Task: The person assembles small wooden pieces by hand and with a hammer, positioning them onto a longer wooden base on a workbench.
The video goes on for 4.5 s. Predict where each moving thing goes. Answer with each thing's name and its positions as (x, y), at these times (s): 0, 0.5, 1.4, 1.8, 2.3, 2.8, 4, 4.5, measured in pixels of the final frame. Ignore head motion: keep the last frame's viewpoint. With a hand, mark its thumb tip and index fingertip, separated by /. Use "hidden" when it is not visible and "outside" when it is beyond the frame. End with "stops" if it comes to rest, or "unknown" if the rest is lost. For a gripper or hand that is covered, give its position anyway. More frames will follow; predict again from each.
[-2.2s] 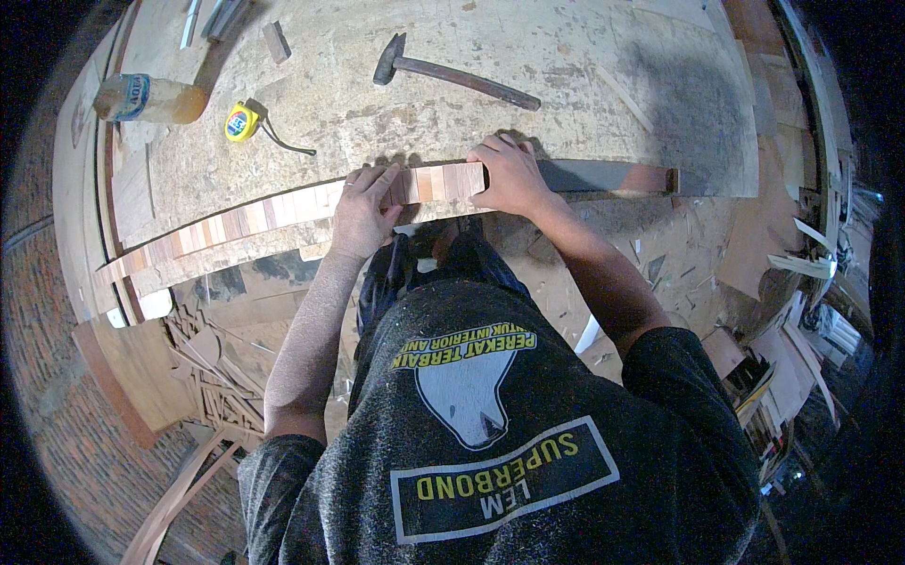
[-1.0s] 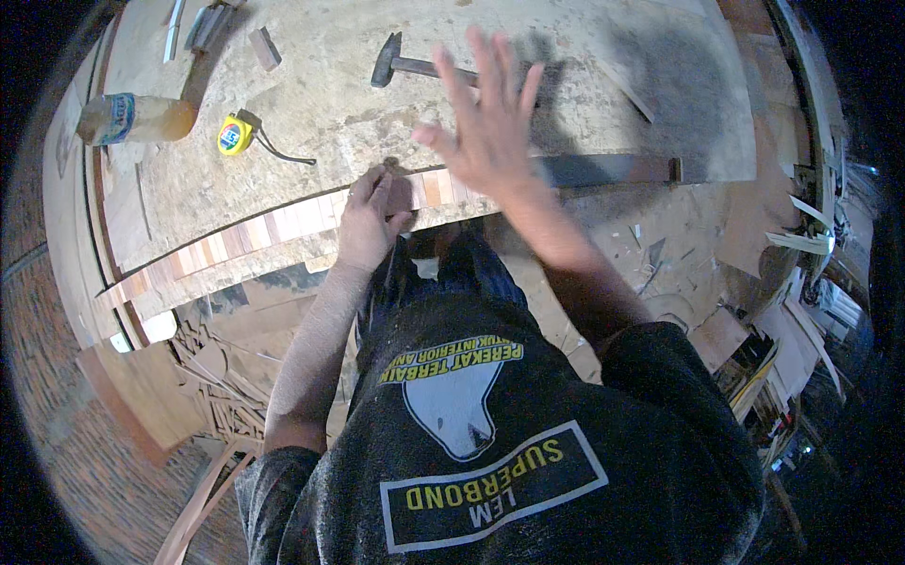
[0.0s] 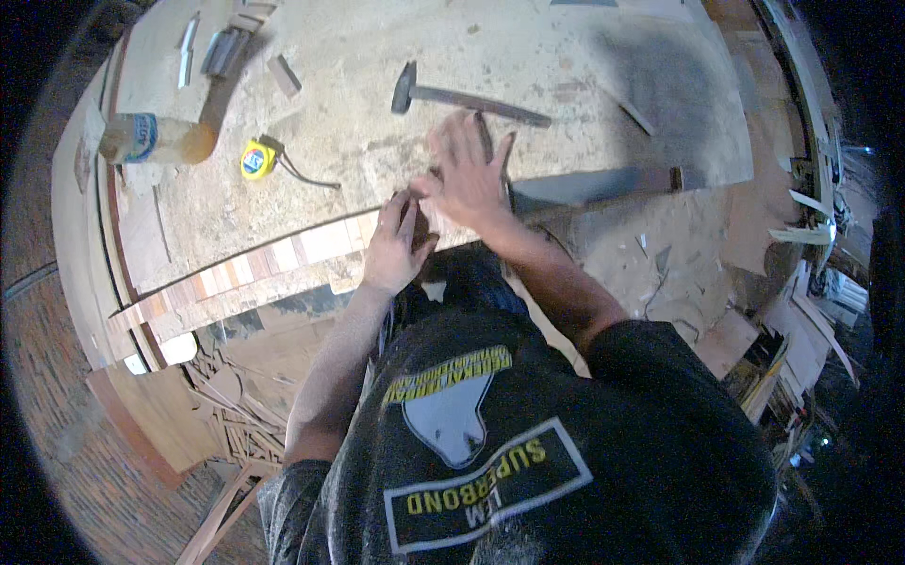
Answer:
hammer with dark wooden handle: (460, 99) (460, 99) (447, 119) (416, 118) (406, 107) (357, 106) (244, 380) (207, 349)
long wooden strip with striped wood pieces: (403, 223) (395, 222) (255, 257) stops
left hand: (432, 239)/(414, 196) (425, 261)/(393, 215) (361, 259)/(347, 246) (268, 290)/(259, 281) (364, 371)/(361, 370) (438, 387)/(428, 378) (325, 438)/(329, 437) (197, 400)/(195, 398)
right hand: (414, 176)/(431, 122) (428, 182)/(432, 134) (468, 162)/(475, 134) (432, 163)/(436, 137) (423, 145)/(415, 114) (347, 103)/(357, 106) (251, 383)/(248, 372) (209, 360)/(215, 340)

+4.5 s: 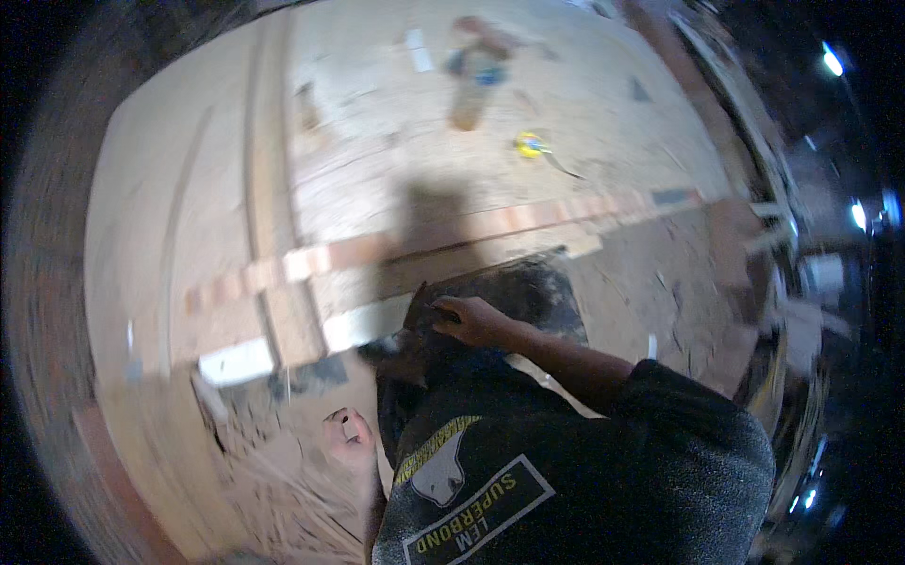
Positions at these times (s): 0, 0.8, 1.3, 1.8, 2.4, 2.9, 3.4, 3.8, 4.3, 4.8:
hammer with dark wooden handle: (436, 314) (665, 245) (664, 221) (663, 216) (660, 224) (658, 215) (656, 210) (658, 218) (649, 212) (645, 211)
long wooden strip with striped wood pieces: (530, 216) (562, 217) (557, 222) (560, 222) stops
left hand: (355, 412)/(349, 410) (588, 232)/(585, 199) (578, 230)/(576, 206) (581, 229)/(581, 206) stops
right hand: (437, 327)/(438, 309) (658, 245)/(665, 234) (658, 228)/(659, 211) (655, 217)/(655, 201) (654, 231)/(656, 212) (651, 223)/(650, 207) (649, 217)/(649, 200) (649, 228)/(648, 211) (644, 222)/(642, 204) (642, 221)/(643, 204)

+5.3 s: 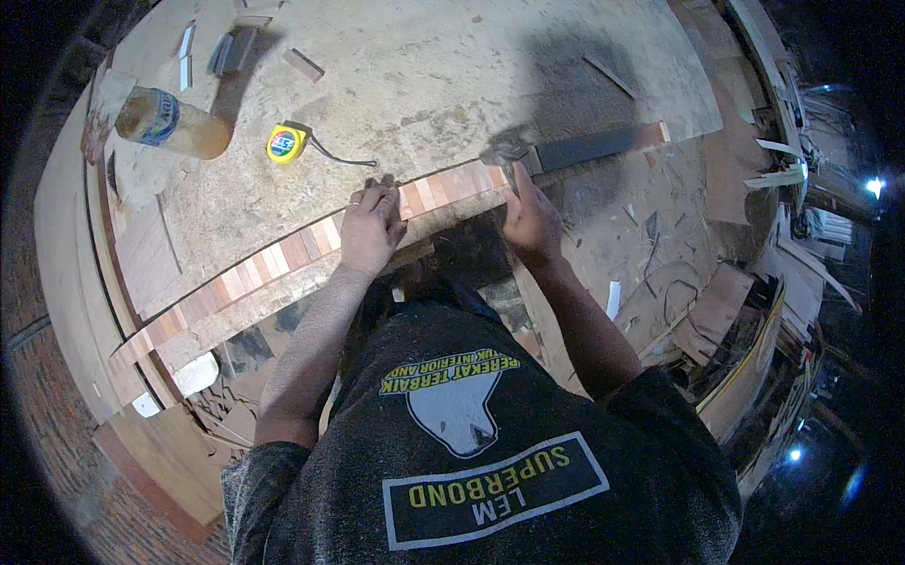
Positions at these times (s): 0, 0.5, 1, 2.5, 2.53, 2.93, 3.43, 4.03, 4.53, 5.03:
hammer with dark wooden handle: (515, 184) (505, 204) (502, 201) (475, 211) (475, 212) (470, 193) (456, 199) (494, 171) (520, 163) (523, 178)
long wooden strip with striped wood pieces: (392, 203) (391, 207) (392, 203) (386, 210) (385, 210) (386, 209) (385, 211) (386, 209) (404, 202) (416, 199)
left hand: (399, 226)/(394, 189) (399, 228)/(394, 192) (403, 227)/(397, 189) (327, 258)/(302, 227) (327, 258)/(302, 227) (328, 257)/(304, 224) (330, 258)/(304, 225) (256, 301)/(235, 257) (260, 290)/(252, 252) (293, 276)/(283, 235)
right hand: (509, 195)/(514, 166) (499, 211)/(500, 182) (494, 211)/(498, 198) (476, 217)/(474, 205) (476, 217)/(474, 206) (472, 203)/(470, 189) (462, 212)/(460, 199) (484, 196)/(489, 151) (515, 183)/(515, 146) (515, 186)/(521, 160)

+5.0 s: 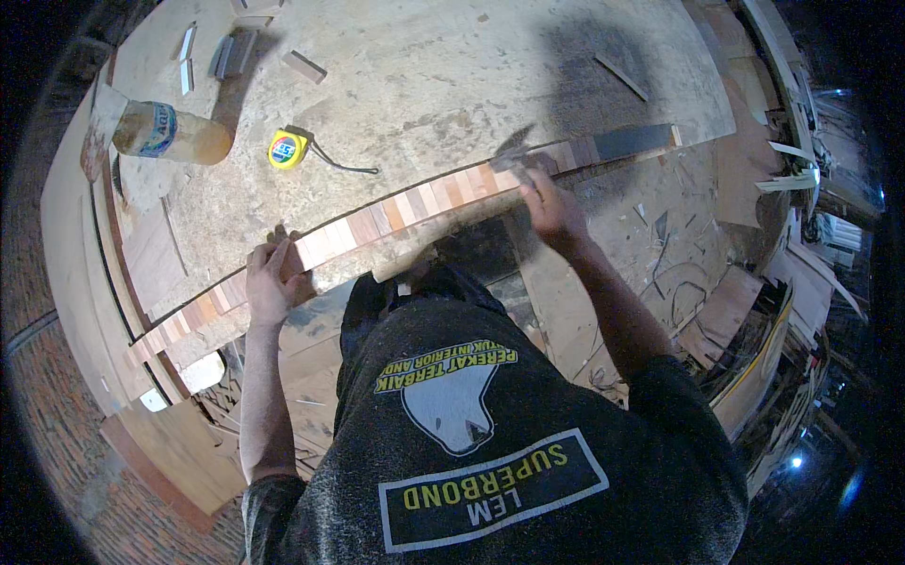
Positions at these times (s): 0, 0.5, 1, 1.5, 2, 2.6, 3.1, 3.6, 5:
hammer with dark wooden handle: (529, 184) (508, 193) (498, 208) (495, 178) (503, 174) (568, 163) (542, 160) (536, 186) (514, 194)
long wooden strip with striped wood pieces: (420, 202) (416, 202) (415, 203) (431, 198) (442, 193) (473, 176) (466, 176) stops
left hand: (297, 279)/(286, 239) (296, 276)/(288, 235) (302, 278)/(291, 235) (336, 259)/(323, 212) (332, 262)/(321, 221) (387, 231)/(377, 190) (386, 231)/(378, 189) (388, 233)/(379, 188) (431, 215)/(424, 170)
right hand: (520, 193)/(527, 166) (503, 204)/(506, 181) (493, 216)/(495, 191) (478, 201)/(473, 153) (494, 195)/(484, 152) (559, 171)/(563, 148) (536, 174)/(538, 149) (537, 192)/(538, 169) (515, 202)/(516, 177)

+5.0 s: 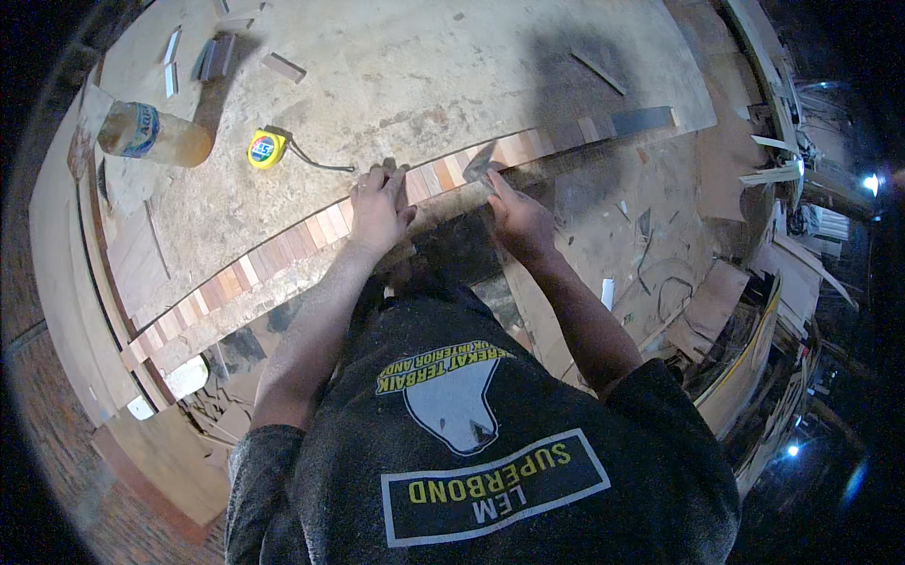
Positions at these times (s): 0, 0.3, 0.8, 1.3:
hammer with dark wooden handle: (493, 189) (499, 196) (488, 167) (487, 190)
right hand: (495, 197)/(495, 173) (496, 204)/(498, 179) (484, 181)/(485, 155) (481, 190)/(493, 184)

